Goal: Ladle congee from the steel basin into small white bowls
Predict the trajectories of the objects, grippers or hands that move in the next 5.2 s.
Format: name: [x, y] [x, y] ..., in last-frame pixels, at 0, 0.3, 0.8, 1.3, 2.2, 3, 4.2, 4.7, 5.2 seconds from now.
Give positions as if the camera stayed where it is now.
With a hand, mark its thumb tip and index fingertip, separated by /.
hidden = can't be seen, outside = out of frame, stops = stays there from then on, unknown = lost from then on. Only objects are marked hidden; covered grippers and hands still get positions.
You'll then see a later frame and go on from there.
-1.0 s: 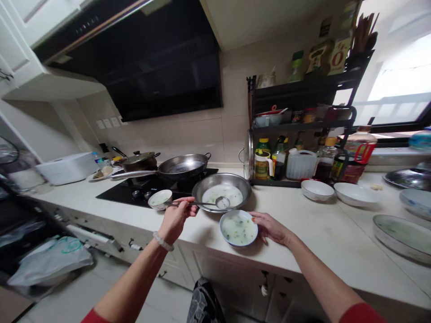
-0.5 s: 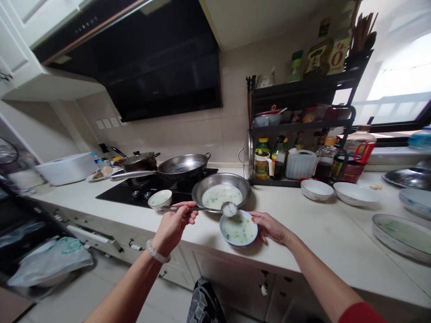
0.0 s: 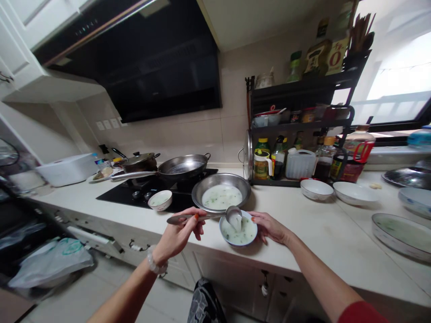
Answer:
steel ladle: [212, 215] [212, 214] [203, 201] [205, 199] [202, 200] [199, 200] [214, 225] [205, 204] [204, 199]
left hand: [199, 214]/[205, 215] [198, 216]/[205, 216] [196, 199]/[198, 197] [199, 198]/[201, 196] [192, 199]/[193, 196] [189, 199]/[190, 196] [203, 226]/[210, 227] [188, 203]/[192, 202] [198, 200]/[200, 198]

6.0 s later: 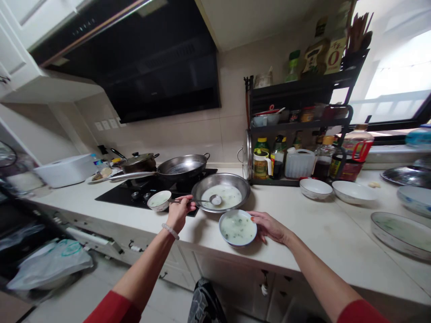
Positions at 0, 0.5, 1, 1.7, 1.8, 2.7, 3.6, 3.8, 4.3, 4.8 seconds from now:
steel ladle: [200, 200] [199, 200] [201, 200] [210, 220] [210, 219] [203, 202] [200, 201] stops
left hand: [190, 199]/[192, 197] [189, 199]/[191, 197] [188, 198]/[190, 196] [200, 223]/[207, 223] [199, 223]/[207, 224] [199, 202]/[202, 200] [190, 200]/[192, 198] stops

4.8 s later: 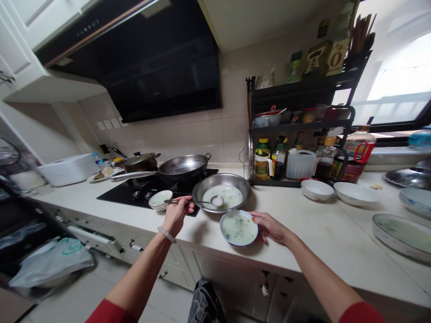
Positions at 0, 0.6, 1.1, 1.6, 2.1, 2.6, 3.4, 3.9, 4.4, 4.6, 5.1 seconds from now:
steel ladle: [200, 202] [205, 203] [205, 206] [210, 216] [206, 211] [199, 198] [200, 198] [201, 199] [204, 199] [207, 204] [214, 225]
left hand: [189, 199]/[191, 197] [193, 200]/[195, 198] [191, 203]/[194, 200] [197, 213]/[201, 214] [189, 208]/[195, 208] [194, 198]/[196, 196] [191, 195]/[194, 194] [191, 195]/[193, 194] [191, 196]/[193, 194] [192, 200]/[195, 199] [204, 228]/[209, 230]

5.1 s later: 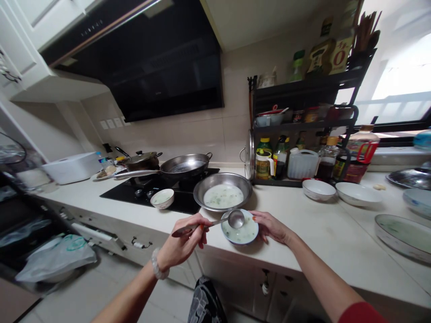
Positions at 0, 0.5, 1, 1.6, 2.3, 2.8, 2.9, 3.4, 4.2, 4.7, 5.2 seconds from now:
steel ladle: [215, 223] [201, 199] [201, 199] [202, 199] [204, 200] [203, 199] [203, 198] [209, 210] [200, 200] stops
left hand: [205, 226]/[210, 228] [189, 198]/[191, 195] [197, 199]/[199, 196] [192, 196]/[194, 195] [193, 195]/[195, 195] [192, 195]/[194, 194] [192, 195]/[194, 194] [192, 207]/[198, 206] [188, 200]/[190, 198] [201, 201]/[202, 199] [193, 198]/[196, 196]

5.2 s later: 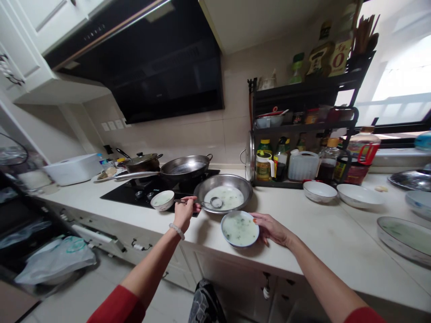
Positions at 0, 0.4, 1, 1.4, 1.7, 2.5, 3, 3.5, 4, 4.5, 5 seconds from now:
steel ladle: [203, 203] [203, 203] [203, 203] [202, 202] [205, 201] [212, 219] [202, 203] [206, 204] [204, 203] [203, 202] [200, 202]
left hand: [194, 200]/[196, 198] [193, 200]/[194, 199] [192, 200]/[193, 199] [191, 199]/[193, 197] [192, 198]/[195, 197] [200, 221]/[207, 221] [193, 201]/[195, 199] [199, 202]/[201, 200] [192, 200]/[194, 198] [199, 202]/[201, 200] [191, 200]/[193, 197]

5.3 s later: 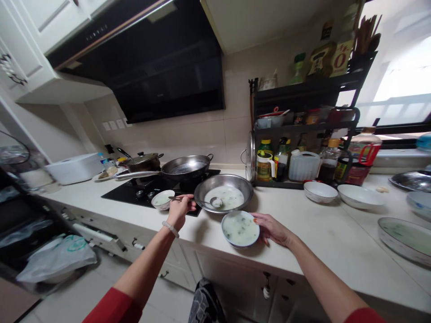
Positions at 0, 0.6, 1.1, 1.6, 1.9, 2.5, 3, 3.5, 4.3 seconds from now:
steel ladle: [201, 201] [202, 199] [214, 210] [212, 213] [200, 201] [210, 207] [212, 208] stops
left hand: [190, 198]/[193, 196] [191, 194]/[194, 193] [202, 204]/[206, 204] [202, 213]/[208, 215] [191, 201]/[194, 200] [207, 213]/[215, 213] [211, 216]/[217, 216] [211, 218]/[217, 216] [238, 252]/[231, 221]

